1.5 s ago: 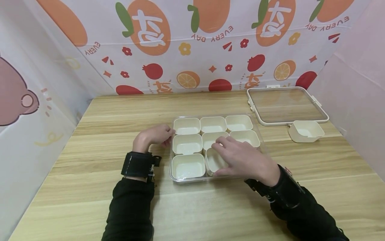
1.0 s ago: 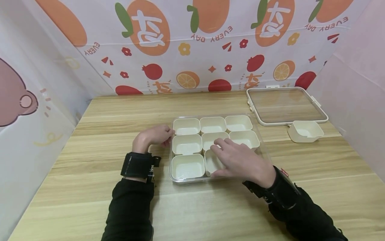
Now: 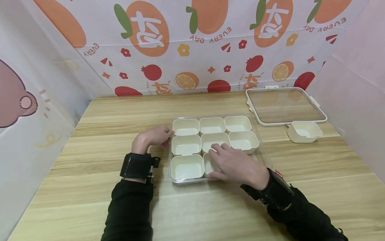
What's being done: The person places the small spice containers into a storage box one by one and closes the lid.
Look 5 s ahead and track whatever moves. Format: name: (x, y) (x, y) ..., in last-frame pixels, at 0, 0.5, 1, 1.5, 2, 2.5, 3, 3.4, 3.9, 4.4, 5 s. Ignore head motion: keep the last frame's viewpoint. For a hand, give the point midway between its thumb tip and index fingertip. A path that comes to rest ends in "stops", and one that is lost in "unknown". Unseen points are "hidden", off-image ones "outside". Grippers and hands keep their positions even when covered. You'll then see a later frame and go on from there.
right hand: (200, 166) (198, 167) (200, 167) (199, 168) (214, 136) (238, 125) (257, 119) (266, 114) (273, 113) (276, 115) (278, 121)

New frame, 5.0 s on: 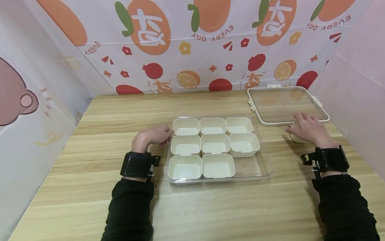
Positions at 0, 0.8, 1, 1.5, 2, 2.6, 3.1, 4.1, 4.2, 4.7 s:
small cream spice container: (303, 135) (303, 133) (303, 134) (303, 134) (301, 131) (297, 127) (293, 128) hidden hidden hidden
right hand: (280, 121) (287, 125) (286, 127) (285, 128) (288, 125) (285, 118) (281, 117) (269, 124) (268, 124) (261, 129)

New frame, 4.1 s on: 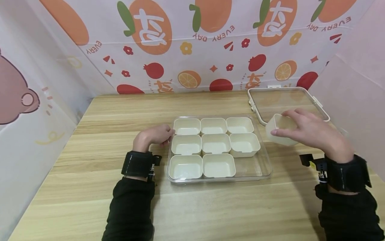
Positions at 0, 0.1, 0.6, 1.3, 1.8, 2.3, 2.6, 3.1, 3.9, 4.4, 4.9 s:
small cream spice container: (283, 130) (282, 131) (275, 134) (267, 142) (262, 147) (260, 155) (256, 158) (250, 163) stops
right hand: (270, 124) (269, 124) (261, 129) (252, 138) (248, 144) (244, 152) (240, 155) (233, 161) (230, 165) stops

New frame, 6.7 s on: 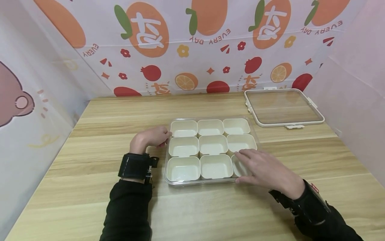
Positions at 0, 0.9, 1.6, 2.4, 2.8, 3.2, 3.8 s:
right hand: (226, 168) (226, 162) (250, 120) (268, 106) (278, 104) (281, 105) (281, 108)

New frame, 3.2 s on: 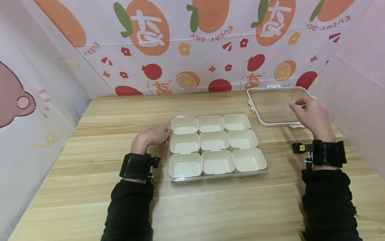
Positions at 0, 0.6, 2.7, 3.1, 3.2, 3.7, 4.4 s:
right hand: (285, 104) (285, 107) (294, 124) (296, 119) (298, 117) (298, 117) (301, 114)

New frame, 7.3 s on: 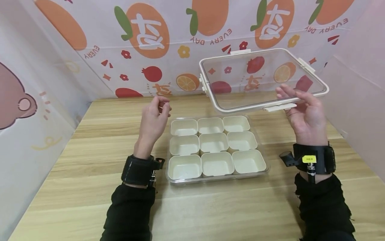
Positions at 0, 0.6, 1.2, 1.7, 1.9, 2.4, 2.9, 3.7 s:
clear lid with cream rim: (260, 80) (249, 86) (232, 93) (229, 93) (229, 93) (228, 96) (221, 97) (221, 109)
left hand: (157, 102) (166, 102) (164, 98) (170, 104) (170, 105) (170, 108) (162, 106) (159, 113)
right hand: (287, 92) (275, 92) (261, 104) (257, 105) (257, 105) (257, 96) (265, 91) (262, 102)

